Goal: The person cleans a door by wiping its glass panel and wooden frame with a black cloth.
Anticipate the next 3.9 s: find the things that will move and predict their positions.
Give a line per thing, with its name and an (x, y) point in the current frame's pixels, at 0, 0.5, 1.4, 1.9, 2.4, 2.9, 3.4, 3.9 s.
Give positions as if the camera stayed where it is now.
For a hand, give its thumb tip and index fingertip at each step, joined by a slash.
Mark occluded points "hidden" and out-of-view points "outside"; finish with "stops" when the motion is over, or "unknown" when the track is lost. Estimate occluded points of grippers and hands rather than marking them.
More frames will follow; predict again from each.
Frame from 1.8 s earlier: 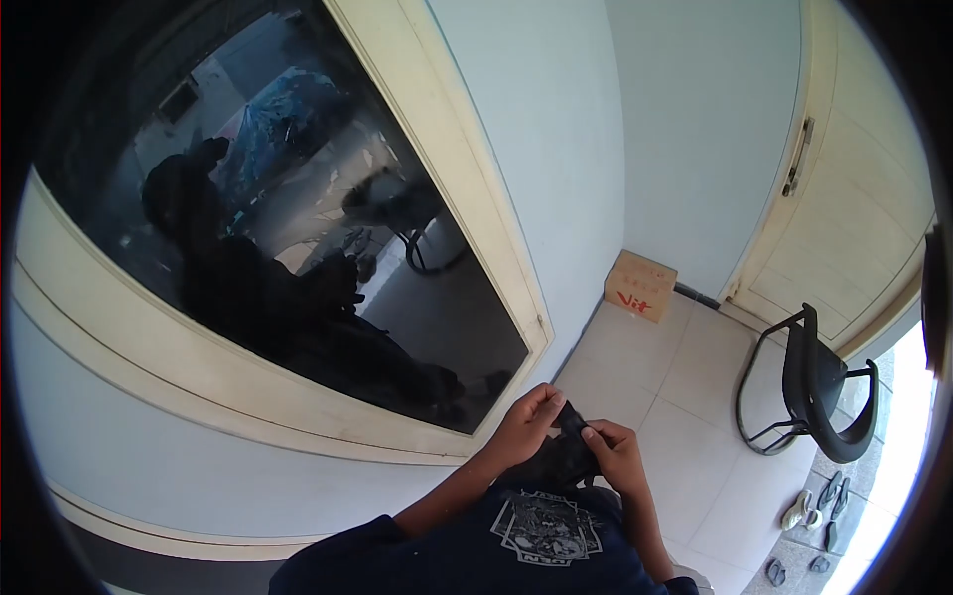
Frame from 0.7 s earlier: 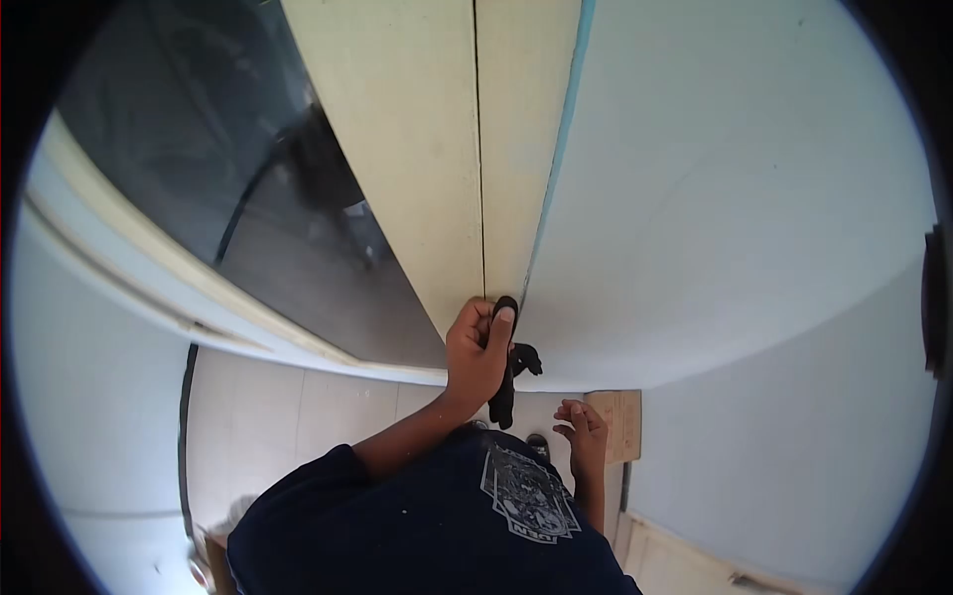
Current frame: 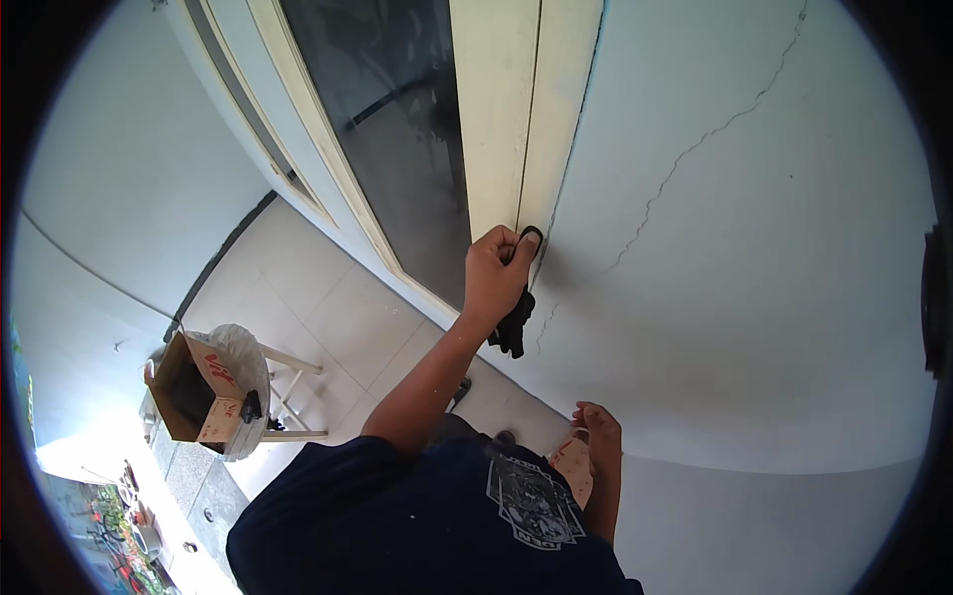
black cloth glove: (515, 315) (518, 284) (522, 259) (517, 281) (493, 239) (487, 210) (486, 237) (482, 236)
left hand: (540, 230)/(529, 253) (536, 190)/(523, 216) (533, 167)/(527, 189) (523, 188)/(519, 206) (499, 153)/(496, 170) (496, 127)/(493, 145) (489, 156)/(485, 176) (490, 160)/(487, 176)
right hand: (592, 409)/(582, 408) (578, 402)/(569, 402) (573, 384)/(564, 384) (576, 388)/(566, 389) (565, 372)/(556, 374) stops

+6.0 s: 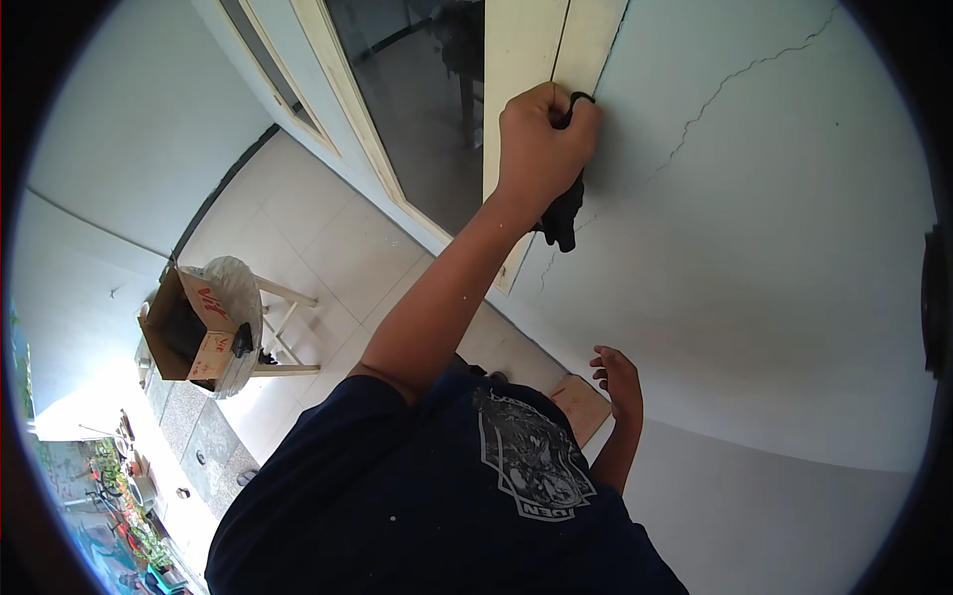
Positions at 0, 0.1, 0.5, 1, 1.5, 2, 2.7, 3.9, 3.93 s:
black cloth glove: (563, 208) (558, 207) (559, 207) (549, 226) (559, 218) (560, 214) (539, 211) (522, 215) (517, 217)
left hand: (583, 106)/(572, 129) (585, 104)/(574, 125) (581, 101)/(573, 124) (575, 128)/(565, 150) (585, 117)/(575, 139) (582, 119)/(574, 139) (562, 115)/(557, 135) (541, 132)/(534, 151) (542, 132)/(533, 151)
right hand: (605, 350)/(595, 350) (606, 352)/(596, 351) (610, 345)/(599, 344) (608, 342)/(597, 341) (591, 327)/(580, 327) (591, 339)/(581, 342) (600, 348)/(590, 348) stops

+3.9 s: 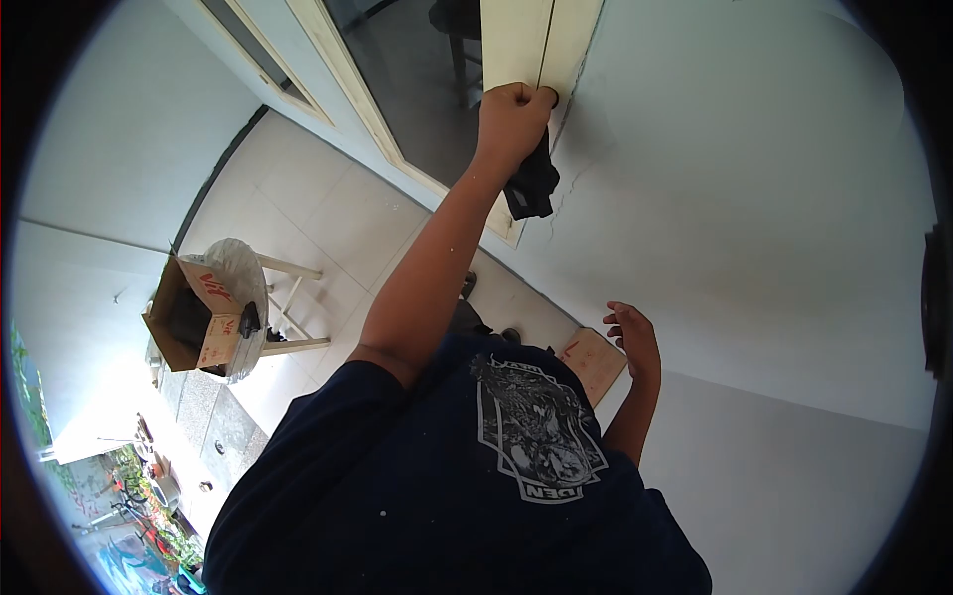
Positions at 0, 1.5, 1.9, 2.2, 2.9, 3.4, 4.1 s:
black cloth glove: (533, 177) (542, 124) (556, 89) (557, 87) (564, 84) (546, 100) (539, 102)
left hand: (553, 89)/(545, 109) (535, 112)/(555, 103) (529, 96)/(541, 114) (528, 94)/(532, 114) (527, 94)/(539, 113) (513, 110)/(530, 129) (495, 107)/(520, 125)
right hand: (619, 306)/(608, 306) (589, 86)/(572, 91) (611, 47)/(598, 58) (613, 49)/(588, 66) (627, 37)/(587, 53) (612, 47)/(576, 70) (608, 55)/(577, 77)

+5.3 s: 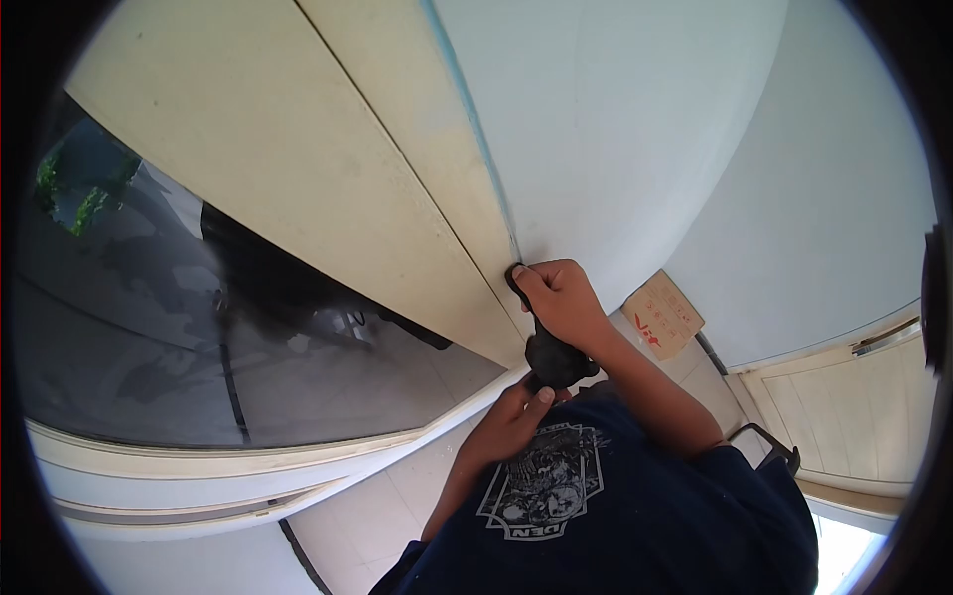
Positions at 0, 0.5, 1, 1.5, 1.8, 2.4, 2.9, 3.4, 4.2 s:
black cloth glove: (549, 347) (541, 341) (545, 346) (550, 356) (552, 351) (546, 339) (550, 341) (549, 340) (571, 331)
left hand: (550, 384)/(565, 382) (547, 385)/(561, 387) (554, 391)/(565, 385) (548, 392)/(558, 392) (549, 393)/(560, 389) (546, 385)/(556, 387) (551, 395)/(566, 394) (546, 391)/(556, 388) (550, 362)/(541, 336)
right hand: (517, 268)/(530, 305) (512, 260)/(523, 298) (512, 258)/(525, 299) (518, 276)/(532, 313) (525, 271)/(535, 308) (523, 257)/(531, 297) (523, 258)/(534, 298) (547, 265)/(537, 301) (540, 345)/(559, 328)

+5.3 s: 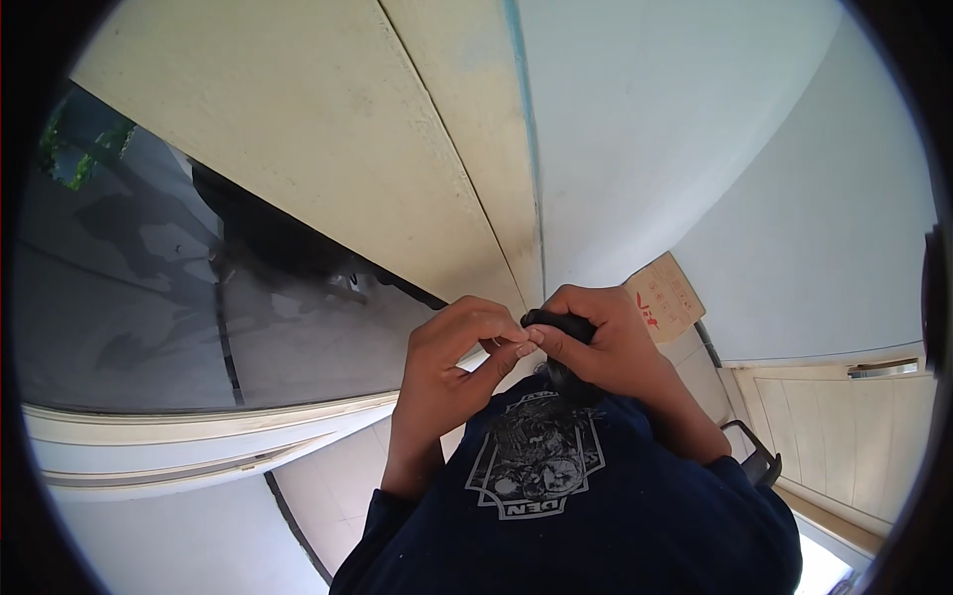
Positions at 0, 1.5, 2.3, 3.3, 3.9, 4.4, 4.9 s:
black cloth glove: (566, 339) (545, 308) (550, 317) (535, 318) (539, 325) stops
left hand: (526, 341)/(521, 333) (531, 350)/(519, 347) (535, 354)/(524, 351) (527, 376)/(516, 373) (529, 382)/(520, 378) (528, 376)/(519, 372) (521, 376)/(513, 373)
right hand: (533, 336)/(546, 331) (538, 229)/(533, 256) (539, 224)/(536, 260) (523, 230)/(522, 265) (529, 246)/(524, 275) (527, 246)/(526, 274) (546, 248)/(532, 273)

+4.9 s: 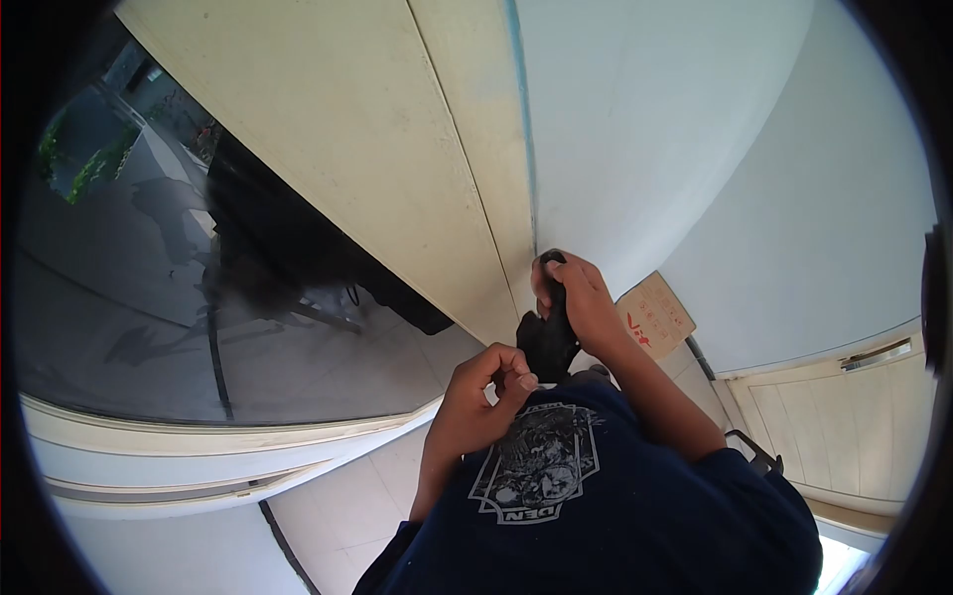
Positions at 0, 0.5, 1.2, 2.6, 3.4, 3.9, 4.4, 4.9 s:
left hand: (531, 378)/(523, 377) (544, 381)/(536, 379) (521, 364)/(512, 364) (543, 356)/(534, 353) stops
right hand: (549, 254)/(537, 280) (532, 249)/(527, 282) (548, 281)/(540, 276) (531, 239)/(535, 281) (544, 250)/(543, 285) (547, 244)/(546, 283) (548, 238)/(548, 278) (543, 258)/(543, 294)

